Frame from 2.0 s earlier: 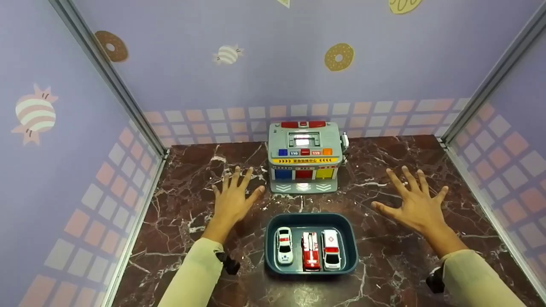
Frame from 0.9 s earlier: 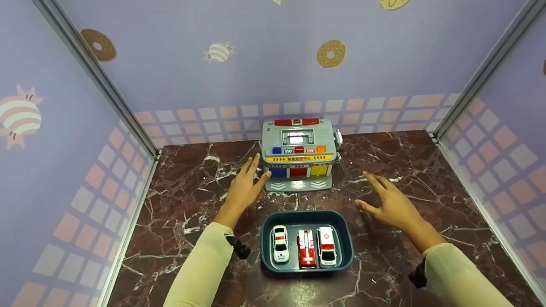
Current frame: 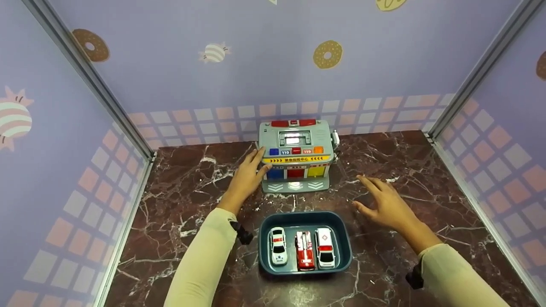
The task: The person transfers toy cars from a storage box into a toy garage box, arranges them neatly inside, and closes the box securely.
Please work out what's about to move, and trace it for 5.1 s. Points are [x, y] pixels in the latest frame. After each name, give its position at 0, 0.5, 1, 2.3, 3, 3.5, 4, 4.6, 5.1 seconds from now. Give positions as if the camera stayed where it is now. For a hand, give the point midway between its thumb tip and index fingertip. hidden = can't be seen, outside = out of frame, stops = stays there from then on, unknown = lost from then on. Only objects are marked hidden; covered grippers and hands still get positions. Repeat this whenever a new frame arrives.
right hand: [352, 186] [357, 187] [355, 185] [339, 163] [330, 158] [325, 155] [320, 154] stops

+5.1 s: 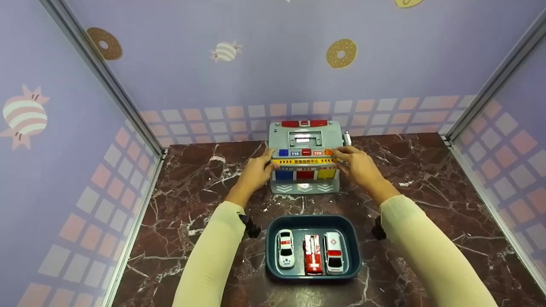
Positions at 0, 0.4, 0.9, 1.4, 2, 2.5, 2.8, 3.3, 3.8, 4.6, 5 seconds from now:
right hand: [329, 153] [329, 153] [330, 153] [329, 153] [333, 155] [347, 162] [352, 170] [351, 184] [343, 198] [335, 224] [331, 239]

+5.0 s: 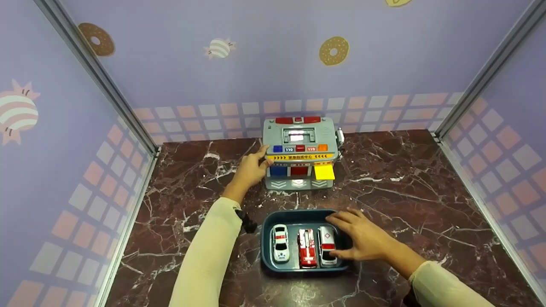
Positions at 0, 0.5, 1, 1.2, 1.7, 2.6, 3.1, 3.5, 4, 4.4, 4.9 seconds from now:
white toy ambulance: [328, 246] [328, 246] [328, 246] [327, 245] [327, 245] [327, 234] [333, 221] [337, 208] [343, 198] [346, 192] [343, 190]
right hand: [325, 232] [324, 240] [323, 241] [322, 240] [321, 240] [319, 230] [325, 216] [330, 205] [336, 195] [341, 188] [338, 186]

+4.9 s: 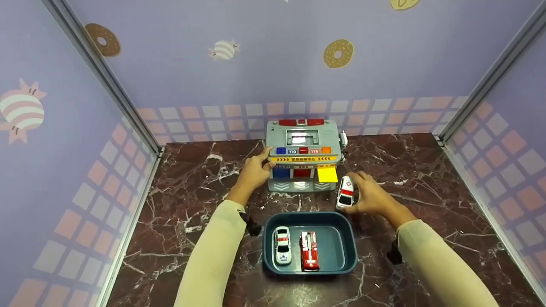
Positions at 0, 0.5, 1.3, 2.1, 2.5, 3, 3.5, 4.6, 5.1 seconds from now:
white toy ambulance: [346, 193] [335, 195] [325, 193] [325, 190] [325, 189] [325, 188] [325, 187] [324, 185] [324, 181]
right hand: [341, 189] [330, 190] [319, 192] [318, 188] [319, 187] [323, 185] [328, 182] [323, 175] [324, 171]

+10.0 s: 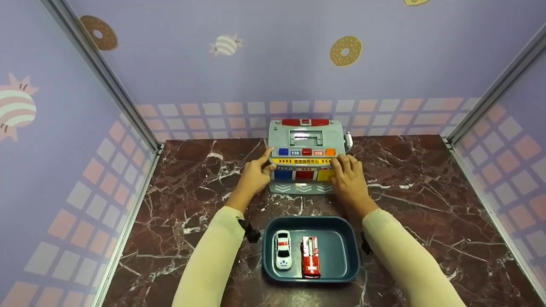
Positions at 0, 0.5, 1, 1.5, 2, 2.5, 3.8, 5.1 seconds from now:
right hand: [329, 165] [328, 164] [328, 164] [328, 163] [327, 163] [327, 163] [329, 167] [318, 162]

